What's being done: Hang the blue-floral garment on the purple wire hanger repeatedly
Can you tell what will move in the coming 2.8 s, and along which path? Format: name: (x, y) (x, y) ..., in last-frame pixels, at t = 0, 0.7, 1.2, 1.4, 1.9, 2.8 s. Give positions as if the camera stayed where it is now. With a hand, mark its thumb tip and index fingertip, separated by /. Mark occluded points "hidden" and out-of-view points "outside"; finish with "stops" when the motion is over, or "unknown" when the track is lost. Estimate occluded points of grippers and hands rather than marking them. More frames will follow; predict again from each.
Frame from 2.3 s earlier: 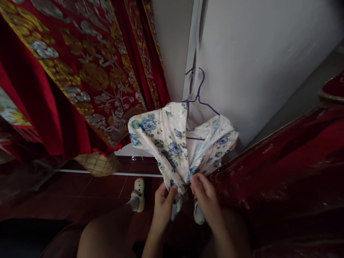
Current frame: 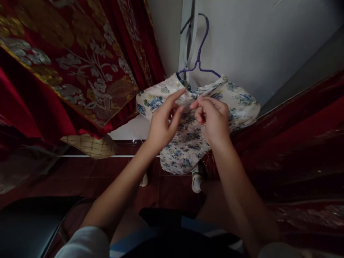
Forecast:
white blue-floral garment: (188, 125) (183, 121) (188, 136) (193, 150) (194, 187) (195, 167)
purple wire hanger: (196, 74) (195, 77) (186, 87) (181, 85) (191, 81) (191, 81)
left hand: (185, 112)/(187, 104) (175, 70)/(170, 83) unknown
right hand: (201, 93)/(195, 109) (192, 114)/(192, 124) (198, 135)/(195, 143) (209, 143)/(206, 149) (208, 145)/(188, 157) (218, 129)/(220, 123)

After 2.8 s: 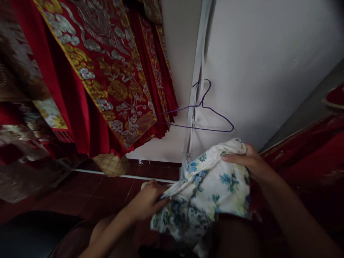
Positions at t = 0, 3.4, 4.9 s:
white blue-floral garment: (204, 193) hidden (181, 159)

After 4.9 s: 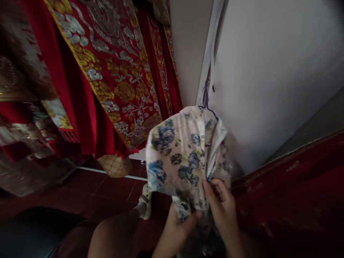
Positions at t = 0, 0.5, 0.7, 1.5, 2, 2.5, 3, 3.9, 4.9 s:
white blue-floral garment: (187, 165) (188, 162) (193, 161) (196, 163) (189, 156) (197, 160) (201, 163) (200, 219) (204, 182)
purple wire hanger: (207, 116) (203, 122) (204, 122) (201, 123) (199, 114) (202, 115) (194, 122) (202, 121) (202, 121)
left hand: (197, 208)/(191, 198) (192, 205)/(191, 196) (187, 200)/(187, 195) (194, 192)/(194, 199) (186, 184)/(188, 187) (202, 125)/(202, 126) unknown
right hand: (206, 185)/(208, 191) (204, 182)/(206, 195) (211, 184)/(211, 201) (198, 176)/(194, 187) (204, 124)/(200, 131) (205, 134)/(201, 143) (206, 164)/(204, 172) (205, 197)/(197, 191) (215, 139)/(218, 141)

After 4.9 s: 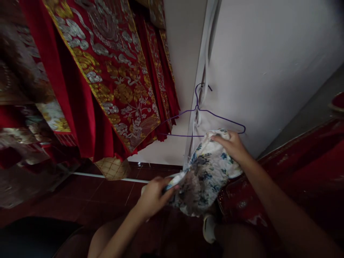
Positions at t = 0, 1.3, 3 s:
white blue-floral garment: (203, 178) (188, 169) (202, 164)
left hand: (177, 185)/(175, 190) (156, 138)/(155, 139) (173, 143)/(171, 132)
right hand: (212, 137)/(215, 139) (217, 142)/(224, 150) (248, 131)/(232, 137)

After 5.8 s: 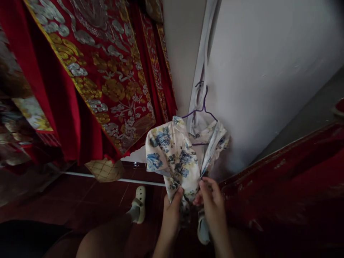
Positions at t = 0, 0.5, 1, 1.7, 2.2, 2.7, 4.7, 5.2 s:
white blue-floral garment: (184, 159) (181, 160) (191, 164) (190, 160) (193, 153) (203, 161) (188, 208) (209, 239)
purple wire hanger: (200, 123) (199, 122) (199, 123) (202, 117) (203, 116) (205, 114) (193, 123) (193, 123)
left hand: (182, 187)/(182, 186) (175, 186)/(176, 185) (187, 199)/(184, 189) (190, 215)/(199, 217) (201, 186)/(205, 180) (209, 128)/(209, 130) (226, 245)/(228, 252) (193, 254)/outside
right hand: (201, 182)/(201, 181) (193, 180)/(193, 191) (189, 191)/(190, 202) (204, 139)/(204, 142) (214, 135)/(216, 139) (206, 141)/(206, 144) unknown

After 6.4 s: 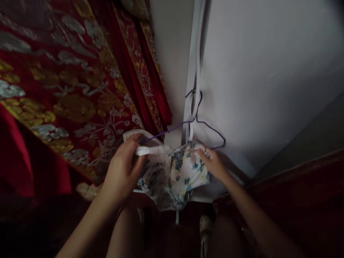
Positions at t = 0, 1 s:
white blue-floral garment: (169, 172) (170, 184)
purple wire hanger: (188, 132) (193, 139)
left hand: (144, 153)/(145, 150) (167, 129)/(171, 125)
right hand: (198, 149)/(195, 152) (219, 174)/(227, 157)

